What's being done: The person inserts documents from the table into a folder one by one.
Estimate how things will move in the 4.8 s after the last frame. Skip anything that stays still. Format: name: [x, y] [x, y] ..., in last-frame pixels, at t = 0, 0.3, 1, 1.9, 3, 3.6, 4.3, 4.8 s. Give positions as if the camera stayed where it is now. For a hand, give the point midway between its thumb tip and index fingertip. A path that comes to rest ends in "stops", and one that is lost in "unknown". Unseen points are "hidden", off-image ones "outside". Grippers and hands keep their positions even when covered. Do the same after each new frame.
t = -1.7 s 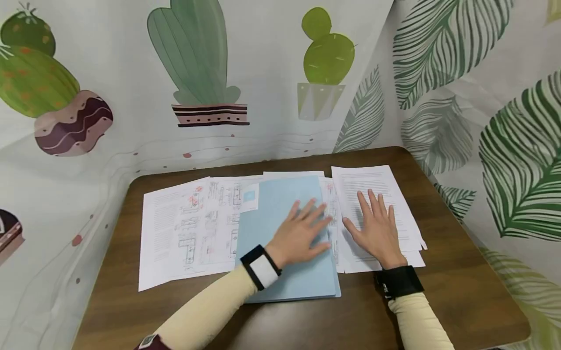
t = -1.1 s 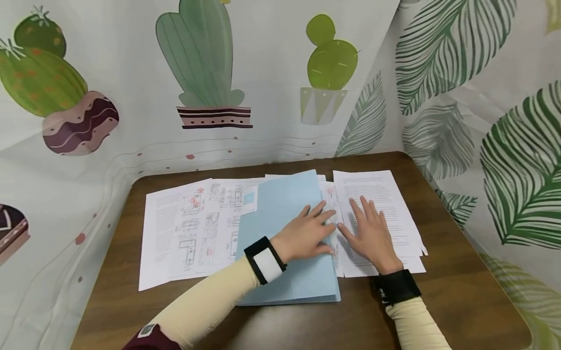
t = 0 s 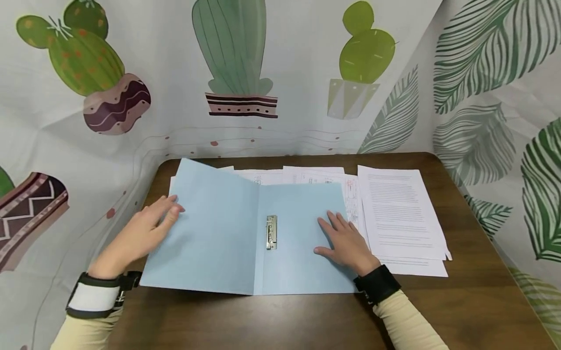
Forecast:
left hand: [180, 212] [188, 232] [247, 237] [262, 241] [261, 233] [259, 226] [264, 219] [268, 203]

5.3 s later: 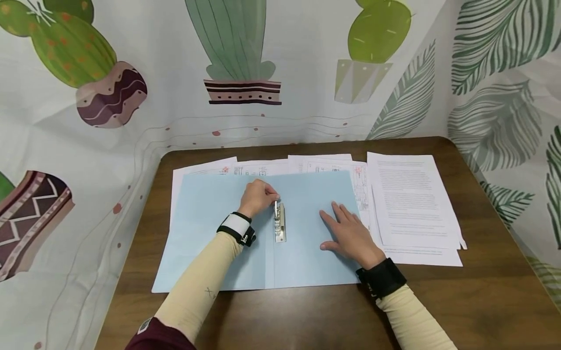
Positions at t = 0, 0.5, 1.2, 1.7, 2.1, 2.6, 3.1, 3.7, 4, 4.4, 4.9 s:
left hand: [275, 197] [269, 209] unknown
right hand: [317, 230] [316, 231] [316, 231] [331, 215] [400, 181] [428, 187] [428, 196] unknown

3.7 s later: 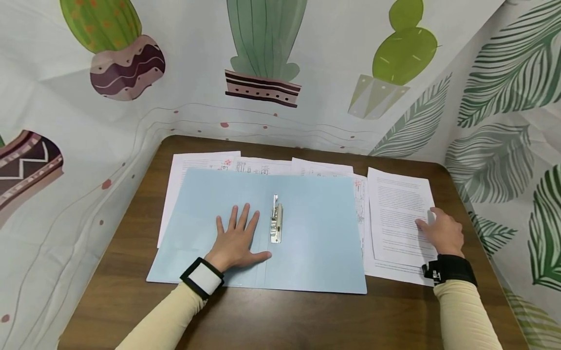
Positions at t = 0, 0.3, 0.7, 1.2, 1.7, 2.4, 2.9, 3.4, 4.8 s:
white text document with torn corner: [403, 217] [403, 217] [405, 216] [405, 216] [425, 206] [423, 191] [384, 201] [356, 210] [322, 226]

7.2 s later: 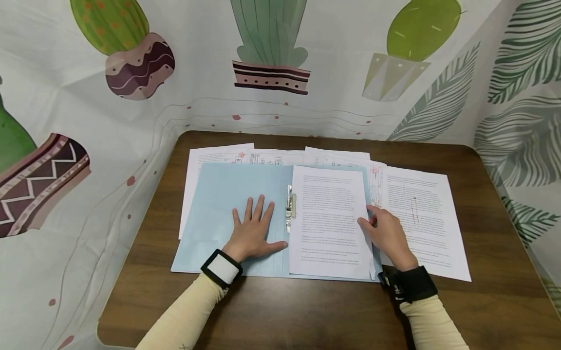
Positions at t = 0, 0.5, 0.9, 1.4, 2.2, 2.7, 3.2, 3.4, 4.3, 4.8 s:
right hand: [359, 214] [361, 213] [367, 210] [393, 195] [429, 194] [431, 201] [430, 203] [430, 204] [452, 202] [449, 209]

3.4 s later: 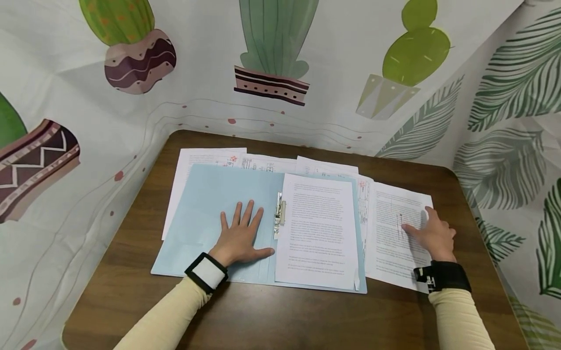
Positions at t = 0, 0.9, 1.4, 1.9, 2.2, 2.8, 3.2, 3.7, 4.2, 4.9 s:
white text sheet with line diagram: [402, 234] [403, 235] [401, 236] [402, 236] [409, 233] [440, 209] [449, 193] [419, 197] [373, 209] [340, 224]
right hand: [413, 218] [433, 217] [430, 224] [431, 224] [442, 218] [489, 200] [497, 192] [458, 190] [408, 194] [368, 203]

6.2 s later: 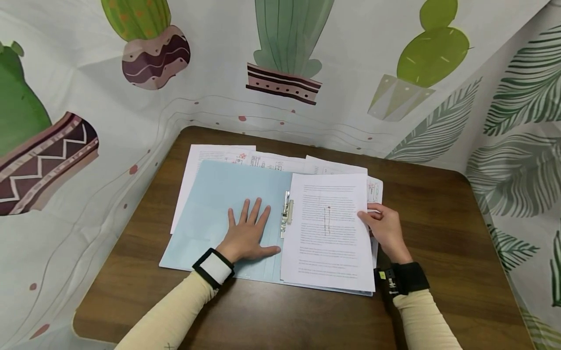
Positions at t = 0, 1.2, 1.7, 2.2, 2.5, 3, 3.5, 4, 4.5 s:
right hand: [357, 209] [353, 210] [352, 210] [353, 208] [353, 207] [344, 204] [335, 210] [335, 213] [337, 215]

